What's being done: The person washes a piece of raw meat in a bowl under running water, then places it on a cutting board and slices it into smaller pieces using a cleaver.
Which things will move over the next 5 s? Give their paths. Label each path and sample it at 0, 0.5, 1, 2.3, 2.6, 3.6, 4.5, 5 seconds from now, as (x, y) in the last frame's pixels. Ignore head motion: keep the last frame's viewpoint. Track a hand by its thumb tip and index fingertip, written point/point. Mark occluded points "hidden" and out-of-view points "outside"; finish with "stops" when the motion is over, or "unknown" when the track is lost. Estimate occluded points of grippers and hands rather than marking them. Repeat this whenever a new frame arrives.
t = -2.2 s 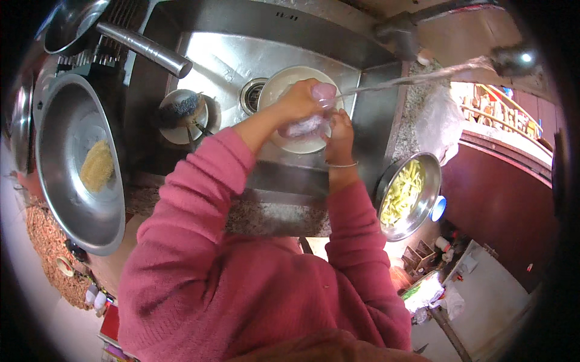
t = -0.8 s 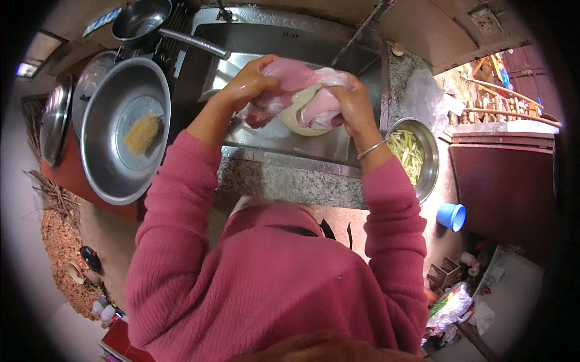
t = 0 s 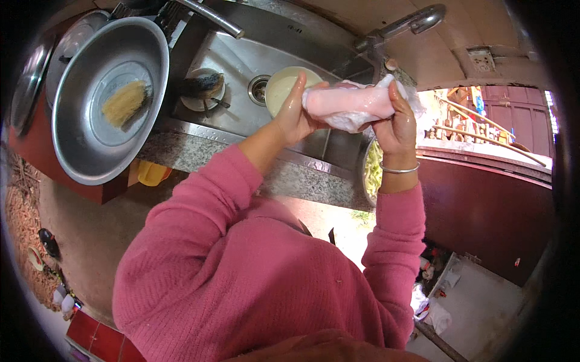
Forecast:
piece of raw pork: (352, 103) (340, 106) (341, 115) (344, 125) (348, 116) (366, 121) (380, 177) (353, 320)
left hand: (303, 76)/(334, 86) (321, 98)/(322, 73) (329, 95)/(335, 90) (317, 83)/(321, 80) (301, 72)/(306, 75) (347, 84)/(349, 83) (376, 154)/(395, 108) (357, 301)/(371, 282)
right hand: (394, 83)/(382, 79) (384, 98)/(371, 94) (381, 101)/(370, 95) (376, 132)/(365, 128) (387, 117)/(376, 109) (412, 109)/(398, 98) (429, 169)/(416, 154) (392, 346)/(393, 331)

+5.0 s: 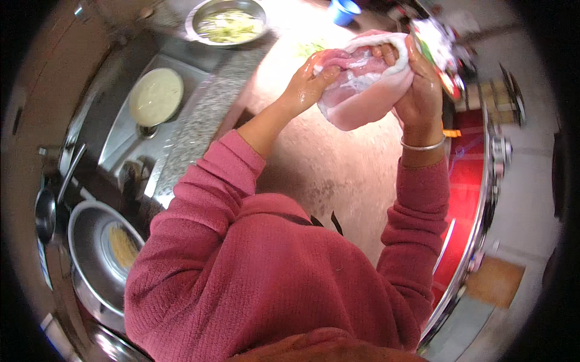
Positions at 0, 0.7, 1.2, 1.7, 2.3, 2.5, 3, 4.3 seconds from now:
piece of raw pork: (364, 81) (417, 251) (407, 273) (403, 278) (410, 279) (426, 269) (418, 258) (414, 259)
left hand: (341, 71)/(335, 52) (415, 228)/(419, 241) (414, 261)/(411, 266) (409, 266)/(403, 271) (410, 251)/(400, 261) (404, 258)/(389, 275) (414, 253)/(412, 262) (422, 243)/(420, 244)
right hand: (411, 40)/(387, 34) (427, 258)/(423, 251) (410, 285)/(411, 285) (414, 287)/(409, 287) (427, 290)/(424, 286) (435, 281)/(433, 278) (427, 271)/(422, 268) (415, 274)/(413, 277)

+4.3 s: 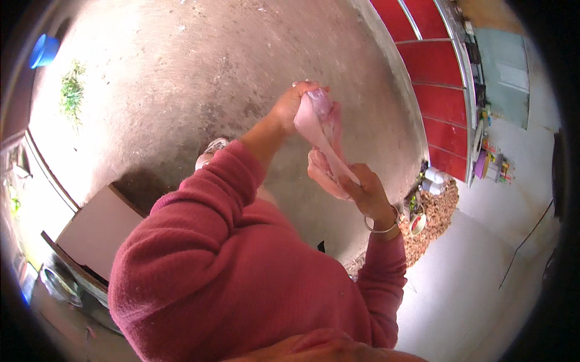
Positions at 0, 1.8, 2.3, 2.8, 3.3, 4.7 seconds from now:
piece of raw pork: (324, 140) (74, 243) (88, 242) (112, 236) (120, 246) (100, 238)
left hand: (318, 89)/(323, 86) (96, 243)/(77, 259) (90, 265)/(78, 233) (94, 239)/(91, 220) (97, 248)/(92, 237) (120, 247)/(111, 243)
right hand: (342, 179)/(344, 181) (47, 234)/(52, 238) (64, 236)/(66, 233) (99, 244)/(102, 231) (109, 248)/(117, 242) (72, 247)/(76, 229)

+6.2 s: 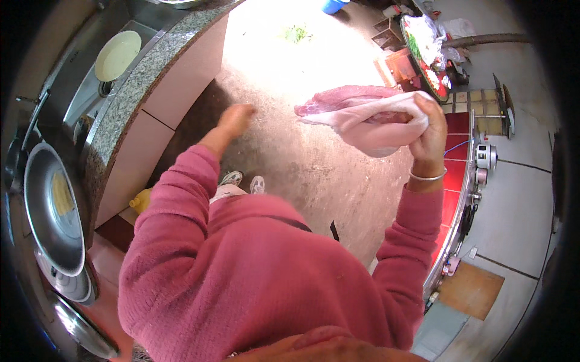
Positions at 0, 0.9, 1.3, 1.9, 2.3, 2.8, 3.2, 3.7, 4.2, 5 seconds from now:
piece of raw pork: (367, 118) (360, 136) (366, 123) (302, 133) (295, 128) (289, 123) (282, 114) (204, 24) (134, 12) (99, 13)
left hand: (253, 118)/(253, 109) (326, 133)/(336, 110) (291, 118)/(291, 116) (289, 88)/(295, 89) (269, 80)/(272, 79) (255, 74)/(252, 68) (232, 56)/(237, 57) (110, 11)/(122, 2) (49, 61)/(54, 52) (48, 58)/(50, 52)
right hand: (417, 99)/(405, 94) (396, 117)/(385, 113) (411, 109)/(396, 104) (320, 161)/(317, 167) (322, 161)/(324, 168) (319, 157)/(326, 166) (315, 142)/(321, 150) (230, 23)/(242, 35) outside outside

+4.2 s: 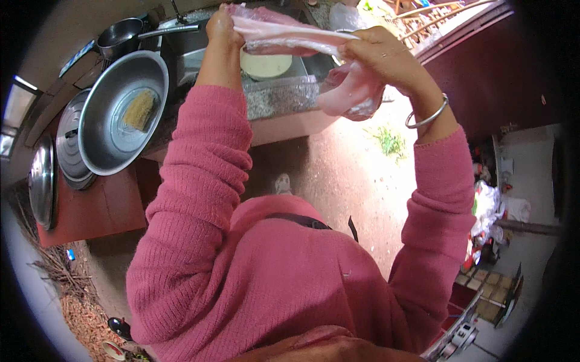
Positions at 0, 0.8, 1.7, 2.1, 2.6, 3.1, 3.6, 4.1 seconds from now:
piece of raw pork: (317, 54) (289, 18) (301, 21) (282, 38) (281, 42) (290, 46) (301, 33) (330, 21)
left hand: (222, 5)/(231, 3) (221, 0)/outside (275, 21)/(304, 24) (263, 24)/(276, 21) (273, 16)/(280, 15) (279, 18)/(285, 22) (256, 18)/(253, 28) (246, 54)/(237, 48)
right hand: (344, 52)/(350, 58) outside/(306, 4) (322, 3)/(313, 6) (303, 24)/(297, 27) (289, 31)/(287, 40) (294, 31)/(290, 38) (321, 6)/(316, 10) outside

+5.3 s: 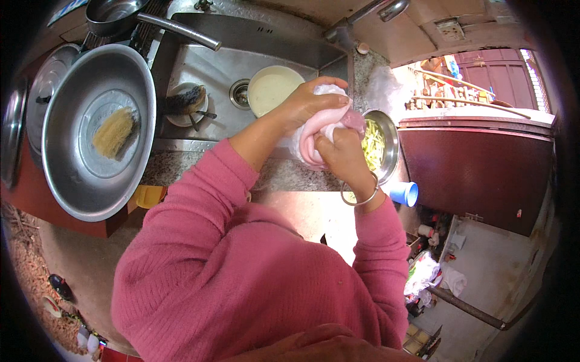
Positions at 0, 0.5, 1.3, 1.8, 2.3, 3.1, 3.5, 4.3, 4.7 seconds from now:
piece of raw pork: (324, 127) (321, 126) (352, 112) (368, 115) (366, 124) (342, 109) (345, 141) (369, 120) (354, 124)
left hand: (341, 96)/(342, 87) (329, 95)/(332, 94) (300, 30)/(300, 46) (275, 69)/(275, 58) (348, 129)/(351, 107) (320, 106)/(339, 131) (350, 128)/(353, 117) (310, 111)/(309, 106) (313, 107)/(328, 130)
right hand: (314, 140)/(318, 144) (308, 142)/(313, 147) (396, 95)/(386, 93) (403, 104)/(396, 102) (399, 105)/(391, 107) (369, 108)/(360, 113) (363, 122)/(358, 129) (412, 108)/(403, 103) (385, 114)/(375, 108)

